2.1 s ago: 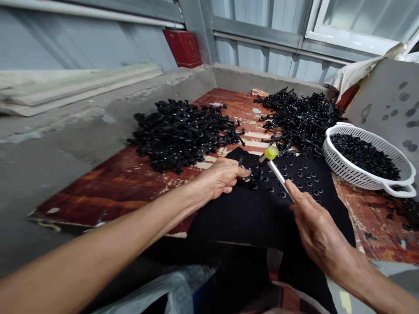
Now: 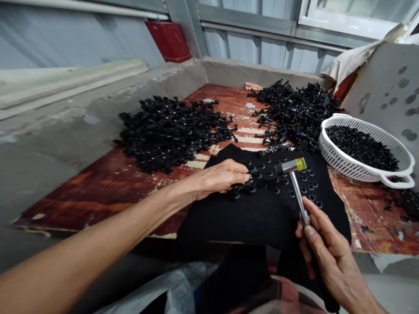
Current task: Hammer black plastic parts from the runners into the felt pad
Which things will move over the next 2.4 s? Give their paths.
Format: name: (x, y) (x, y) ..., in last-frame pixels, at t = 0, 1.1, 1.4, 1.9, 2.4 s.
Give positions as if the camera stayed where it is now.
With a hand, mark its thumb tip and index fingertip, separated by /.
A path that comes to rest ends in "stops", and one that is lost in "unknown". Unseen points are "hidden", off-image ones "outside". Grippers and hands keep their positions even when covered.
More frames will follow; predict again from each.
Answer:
small mallet with yellow tip: (301, 202) (301, 204) (300, 204) (298, 205) (285, 180)
right hand: (307, 225)/(303, 200) (306, 225)/(302, 199) (306, 224)/(302, 199) (304, 228)/(298, 200) (300, 215)/(285, 179)

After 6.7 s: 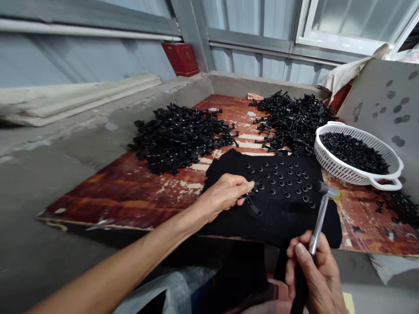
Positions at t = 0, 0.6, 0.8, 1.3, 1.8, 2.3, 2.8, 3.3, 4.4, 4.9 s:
small mallet with yellow tip: (316, 234) (315, 233) (313, 232) (289, 200) (285, 197) (315, 194) (300, 195) (295, 197) (324, 229) (309, 216)
black plastic runner with arms: (251, 198) (252, 198) (252, 198) (251, 197) (251, 198) (250, 197) (254, 216) (262, 215) (262, 190) (262, 191)
left hand: (257, 182)/(244, 196) (255, 181)/(247, 195) (256, 182)/(244, 197) (256, 183)/(244, 194) (255, 184)/(242, 195) (257, 184)/(242, 196) (270, 204)/(251, 214) (274, 210)/(268, 209) (263, 188)/(260, 186) (264, 189)/(259, 187)
right hand: (298, 241)/(300, 241) (296, 239)/(299, 242) (295, 240)/(296, 242) (300, 229)/(294, 197) (301, 228)/(287, 195) (311, 230)/(306, 189) (290, 213)/(287, 215) (280, 207)/(282, 213) (311, 236)/(306, 239) (309, 237)/(305, 212)

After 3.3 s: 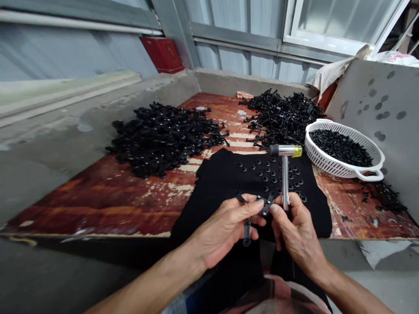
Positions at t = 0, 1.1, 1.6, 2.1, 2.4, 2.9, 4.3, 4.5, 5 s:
small mallet with yellow tip: (285, 192) (314, 220) (300, 210) (287, 202) (282, 205) (312, 214) (304, 219) stops
black plastic runner with arms: (254, 212) (254, 187) (254, 189) (254, 190) (254, 190) (253, 194) (254, 186) stops
left hand: (266, 205)/(260, 205) (255, 186)/(252, 184) (256, 187)/(251, 185) (258, 188)/(250, 185) (259, 189)/(251, 186) (262, 192)/(258, 193) (259, 175)/(253, 188) stops
right hand: (271, 203)/(274, 208) (302, 228)/(298, 232) (301, 230)/(297, 207) (307, 236)/(289, 201) (301, 239)/(285, 204) (315, 232)/(312, 208) (304, 229)/(301, 212) (304, 230)/(300, 212) (303, 229)/(298, 209)

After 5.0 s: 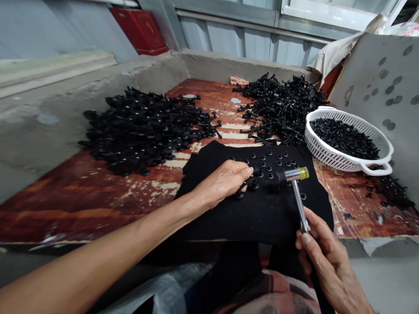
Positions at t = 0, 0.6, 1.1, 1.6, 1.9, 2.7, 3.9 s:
small mallet with yellow tip: (302, 217) (292, 180) (284, 180) (298, 201) (295, 209) (299, 212) (298, 212)
black plastic runner with arms: (247, 183) (249, 185) (248, 185) (248, 188) (244, 179) (220, 190) (238, 185)
left hand: (254, 169)/(246, 184) (253, 172)/(244, 188) (253, 173)/(244, 187) (242, 191)/(250, 183) (240, 178)/(225, 178) (213, 189)/(219, 189) (254, 172)/(247, 175)
right hand: (303, 231)/(297, 208) (305, 219)/(291, 180) (302, 216)/(284, 180) (303, 221)/(297, 191) (296, 222)/(293, 200) (297, 221)/(298, 201) (298, 222)/(295, 206)

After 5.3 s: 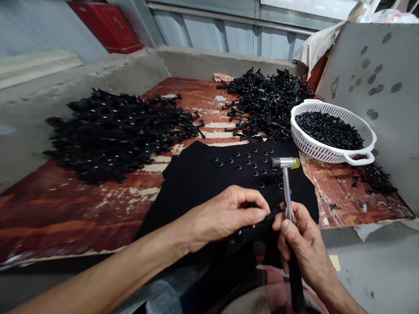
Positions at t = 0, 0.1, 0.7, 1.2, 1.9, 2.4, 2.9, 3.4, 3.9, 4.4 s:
small mallet with yellow tip: (289, 206) (290, 203) (291, 195) (308, 216) (307, 217) (306, 216) (297, 204) (289, 194) (295, 191) (307, 193)
black plastic runner with arms: (252, 229) (260, 237) (266, 238) (252, 196) (251, 198) (252, 198) (248, 202) (249, 204) (251, 207) (258, 208)
left hand: (273, 216)/(269, 222) (280, 232)/(275, 236) (269, 232)/(254, 247) (262, 191)/(246, 201) (259, 190)/(245, 202) (258, 191)/(245, 202) (259, 196)/(253, 204) (257, 199)/(250, 207) (254, 203)/(252, 208) (262, 205)/(263, 207)
right hand: (280, 217)/(280, 211) (280, 214)/(281, 212) (275, 205)/(282, 204) (299, 222)/(297, 219) (297, 220)/(294, 218) (296, 221)/(294, 219) (303, 226)/(298, 194) (304, 222)/(286, 193) (308, 221)/(290, 191) (310, 223)/(297, 191)

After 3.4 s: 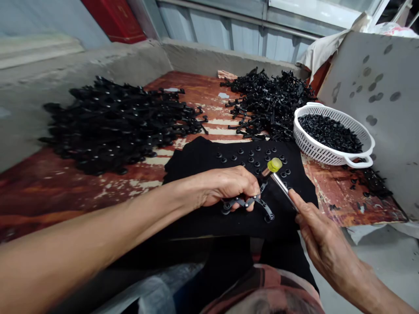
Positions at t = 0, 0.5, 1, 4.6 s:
small mallet with yellow tip: (288, 194) (294, 191) (306, 193) (316, 192)
black plastic runner with arms: (252, 201) (255, 203) (262, 205) hidden
left hand: (260, 196)/(253, 203) (258, 200)/(256, 204) (265, 202)/(266, 203) (254, 108)/(251, 106)
right hand: (304, 220)/(288, 191) (309, 219)/(293, 189) (310, 220)/(301, 189) unknown

